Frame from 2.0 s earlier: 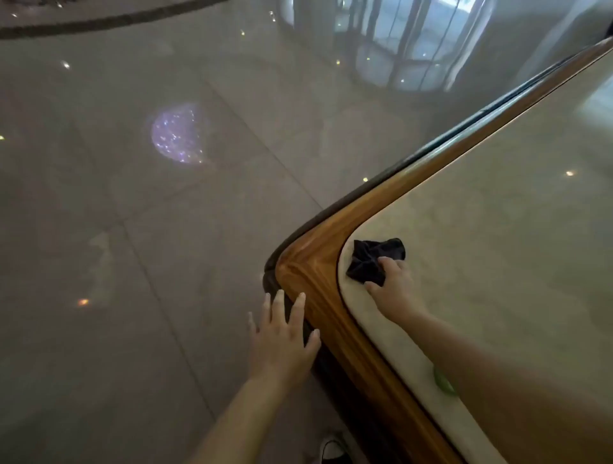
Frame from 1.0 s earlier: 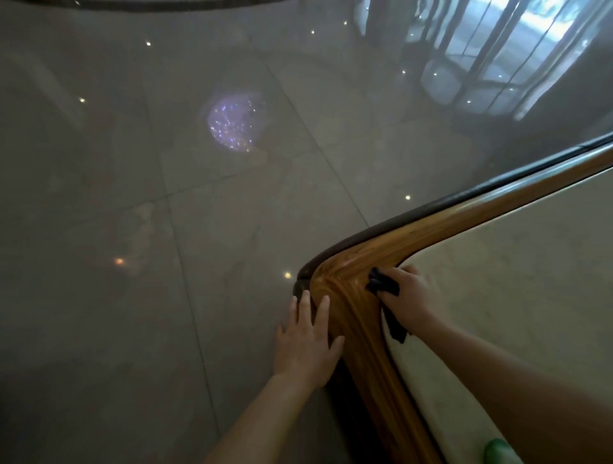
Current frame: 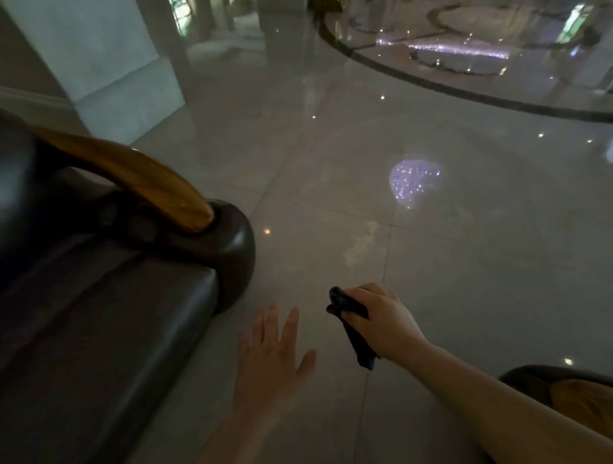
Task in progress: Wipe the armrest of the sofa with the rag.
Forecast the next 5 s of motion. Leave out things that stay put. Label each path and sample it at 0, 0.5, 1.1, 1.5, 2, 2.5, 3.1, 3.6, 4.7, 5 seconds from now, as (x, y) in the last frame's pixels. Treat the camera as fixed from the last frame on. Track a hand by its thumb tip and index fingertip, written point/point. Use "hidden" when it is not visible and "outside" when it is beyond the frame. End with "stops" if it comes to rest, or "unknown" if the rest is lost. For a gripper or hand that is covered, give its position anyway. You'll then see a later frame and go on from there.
dark rag: (351, 320) (186, 305) (176, 208) (166, 192) (178, 194) (167, 188) (159, 171) (143, 168) (131, 161) (111, 163)
left hand: (313, 351)/(294, 314) (138, 345)/(120, 308) (138, 245)/(116, 228) (152, 201)/(131, 185) (157, 199)/(137, 187) (157, 200)/(135, 185) (150, 193)/(130, 180) (151, 188)/(124, 173) (127, 173)/(122, 168) (118, 158)/(100, 163)
right hand: (344, 308)/(340, 293) (181, 295)/(178, 282) (174, 210)/(176, 198) (167, 206)/(165, 190) (176, 210)/(180, 192) (174, 204)/(166, 188) (159, 183)/(157, 169) (147, 183)/(137, 173) (142, 175)/(126, 168) (123, 175)/(106, 174)

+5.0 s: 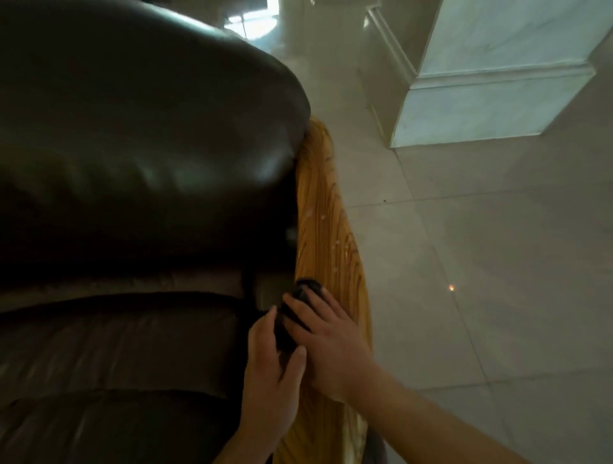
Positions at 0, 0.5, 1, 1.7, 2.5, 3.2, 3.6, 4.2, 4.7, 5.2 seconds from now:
dark rag: (297, 312) (330, 271) (328, 251) (331, 223) (301, 214) (304, 253) (307, 167) (325, 215) (338, 267) (307, 406)
left hand: (299, 341)/(281, 307) (317, 299)/(299, 276) (328, 311)/(307, 283) (344, 316)/(323, 287) (339, 320)/(329, 289) (337, 318)/(327, 287) (338, 316)/(328, 287) (336, 318)/(328, 286) (327, 314)/(323, 282) (296, 353)/(308, 323)
right hand: (288, 351)/(279, 314) (324, 295)/(323, 263) (322, 273)/(319, 242) (326, 237)/(326, 210) (302, 224)/(290, 205) (310, 261)/(301, 242) (305, 171)/(313, 152) (325, 224)/(325, 200) (336, 282)/(339, 253) (310, 436)/(297, 392)

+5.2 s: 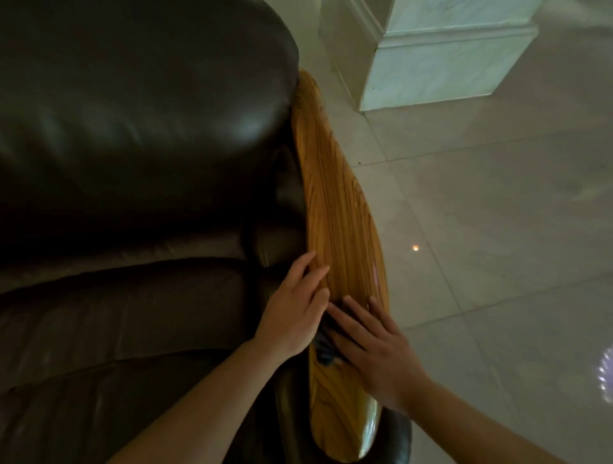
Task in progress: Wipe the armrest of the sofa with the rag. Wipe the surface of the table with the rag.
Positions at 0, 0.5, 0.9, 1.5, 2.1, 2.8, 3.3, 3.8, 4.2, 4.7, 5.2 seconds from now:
dark rag: (333, 337) (320, 411) (374, 402) (360, 463) outside (328, 357) (380, 419) outside hidden hidden hidden
left hand: (326, 283)/(328, 260) (330, 326)/(327, 293) (326, 353)/(331, 317) (324, 364)/(333, 317) (320, 366)/(332, 320) (302, 361)/(316, 334) (331, 402)/(347, 340) outside outside unknown
right hand: (339, 362)/(323, 325) (321, 424)/(309, 385) (369, 429)/(376, 387) outside/(373, 463) (319, 460)/(319, 463) (309, 375)/(327, 336) (376, 427)/(392, 398) outside unknown

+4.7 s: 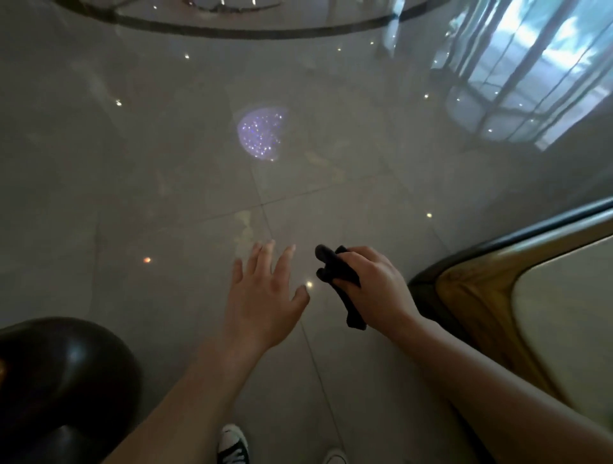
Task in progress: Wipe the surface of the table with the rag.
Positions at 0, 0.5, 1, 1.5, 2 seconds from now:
dark rag: (339, 277) (467, 284) (573, 318) (593, 313) (583, 320)
left hand: (303, 282)/(289, 241) (415, 283)/(411, 243) (527, 311)/(520, 276) (542, 316)/(532, 285) (539, 322)/(529, 287)
right hand: (334, 276)/(335, 259) (465, 289)/(466, 271) (573, 315)/(571, 304) (596, 318)/(597, 314) (572, 326)/(590, 314)

